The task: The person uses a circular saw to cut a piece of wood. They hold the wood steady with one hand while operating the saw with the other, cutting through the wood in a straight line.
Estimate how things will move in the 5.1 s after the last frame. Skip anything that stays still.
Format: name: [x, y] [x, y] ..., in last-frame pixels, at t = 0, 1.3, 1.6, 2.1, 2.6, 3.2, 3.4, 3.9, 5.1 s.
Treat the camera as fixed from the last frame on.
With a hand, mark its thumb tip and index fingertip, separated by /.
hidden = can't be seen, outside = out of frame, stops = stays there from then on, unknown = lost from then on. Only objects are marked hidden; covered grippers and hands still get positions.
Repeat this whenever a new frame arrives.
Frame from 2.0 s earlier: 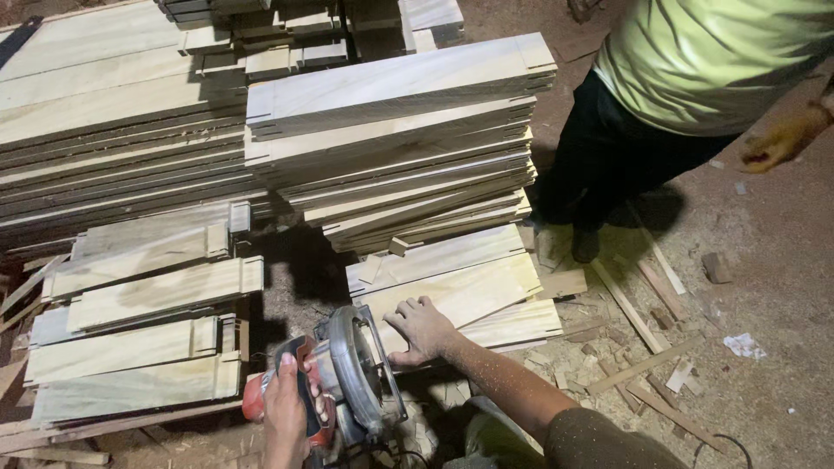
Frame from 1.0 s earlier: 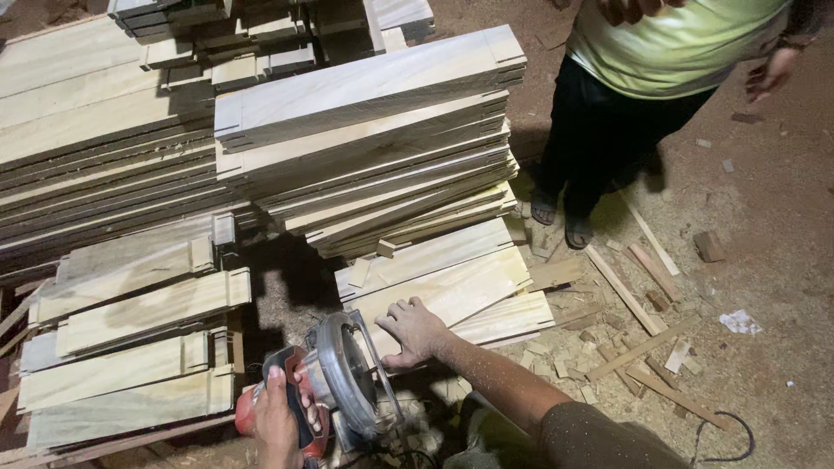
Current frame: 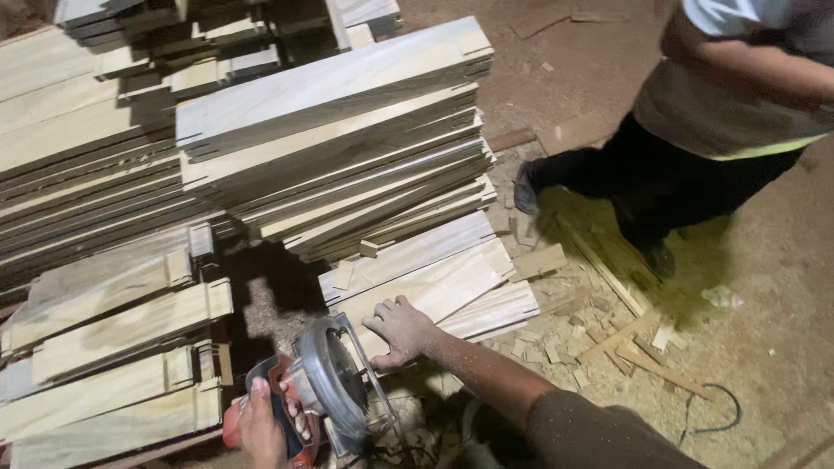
red and grey circular saw: [310, 392] [313, 376] [314, 373] [316, 375] [313, 374] [310, 371] [310, 368] [306, 365] [312, 391]
left hand: [256, 381]/[286, 388] [272, 365]/[301, 374] [275, 362]/[304, 374] [275, 366]/[303, 367] [275, 363]/[306, 376] [271, 359]/[297, 371] [270, 356]/[298, 369] [266, 353]/[294, 368] [262, 393]/[288, 390]
right hand: [377, 362]/[370, 322] [381, 356]/[373, 318] [380, 357]/[374, 316] [380, 358]/[373, 318] [383, 359]/[376, 321] [382, 360]/[372, 323] [383, 360]/[372, 323] [385, 359]/[372, 323] [383, 320]/[369, 298]

